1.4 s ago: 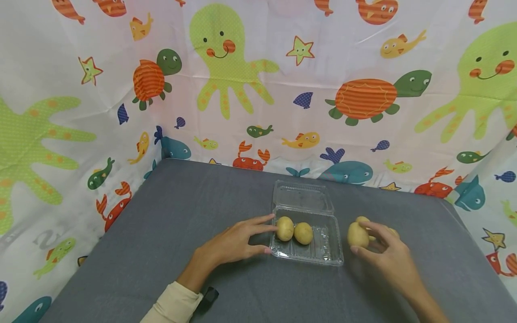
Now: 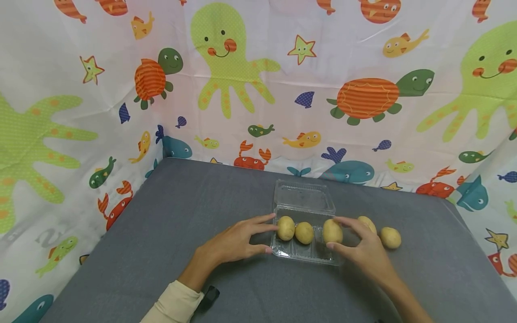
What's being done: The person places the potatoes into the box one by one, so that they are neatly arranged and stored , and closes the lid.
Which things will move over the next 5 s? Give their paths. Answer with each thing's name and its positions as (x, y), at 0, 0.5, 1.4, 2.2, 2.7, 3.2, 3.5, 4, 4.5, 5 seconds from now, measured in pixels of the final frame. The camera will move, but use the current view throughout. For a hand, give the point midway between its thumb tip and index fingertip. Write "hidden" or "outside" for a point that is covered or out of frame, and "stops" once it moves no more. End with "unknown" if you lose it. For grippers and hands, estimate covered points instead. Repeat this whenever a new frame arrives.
right hand: (330, 230) (327, 231) (321, 231) (320, 232) (320, 234) (321, 233) (322, 232) (328, 229) (335, 226) (345, 224)

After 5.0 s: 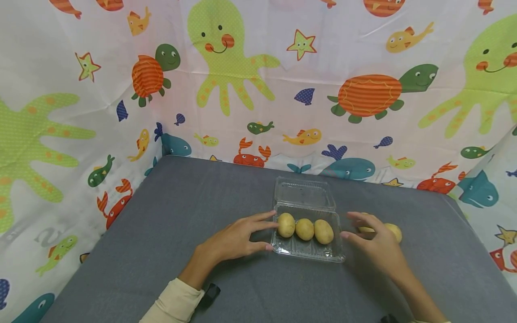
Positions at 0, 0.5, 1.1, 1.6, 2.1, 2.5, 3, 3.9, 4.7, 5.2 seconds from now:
right hand: (345, 222) (360, 222) (373, 224) (381, 227) (388, 228) (392, 227) (392, 226) (389, 226) (390, 227) (394, 229)

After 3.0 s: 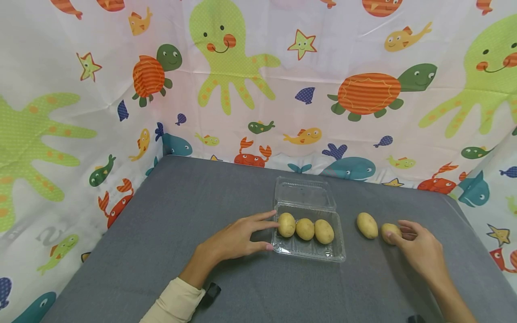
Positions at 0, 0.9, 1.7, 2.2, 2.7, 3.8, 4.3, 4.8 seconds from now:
yellow potato: (391, 233) (391, 233) (392, 234) (396, 233) (394, 230) (373, 228) (362, 226) (351, 227)
right hand: (392, 226) (390, 226) (391, 227) (394, 229) (392, 226) (371, 224) (359, 224) (349, 225)

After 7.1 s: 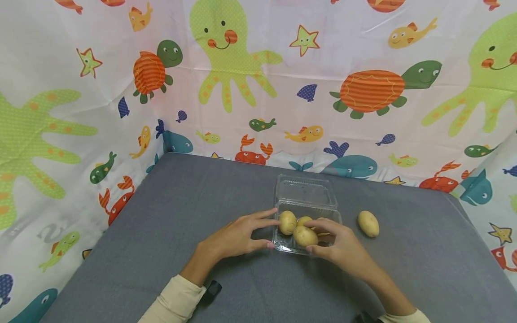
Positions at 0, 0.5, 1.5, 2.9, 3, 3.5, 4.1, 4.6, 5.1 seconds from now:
yellow potato: (305, 237) (298, 238) (292, 238) stops
right hand: (305, 234) (298, 236) (294, 236) (296, 235) (296, 235) (299, 232) (309, 225) (320, 221) (329, 220)

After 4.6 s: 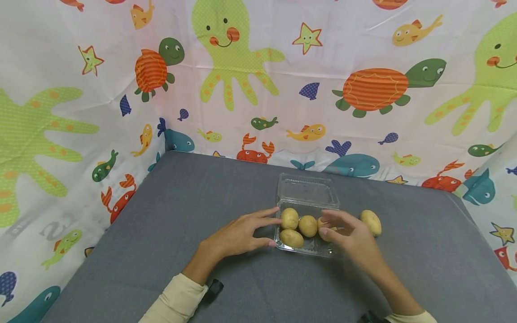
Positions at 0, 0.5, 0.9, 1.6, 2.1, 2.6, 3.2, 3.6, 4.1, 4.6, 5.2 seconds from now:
right hand: (322, 220) (331, 219) (341, 217) (355, 215) (366, 214) (374, 212) (375, 215) (373, 216) stops

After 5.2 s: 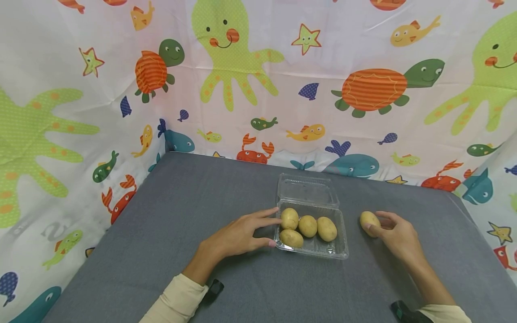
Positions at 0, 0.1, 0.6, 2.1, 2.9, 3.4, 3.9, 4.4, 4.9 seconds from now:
oblong yellow potato: (370, 223) (370, 224) (372, 225) (363, 221) (347, 227) (338, 233) (331, 236) (326, 239) (324, 240)
right hand: (370, 218) (370, 218) (371, 220) (361, 217) (346, 224) (336, 231) (329, 232) (323, 236) (322, 238)

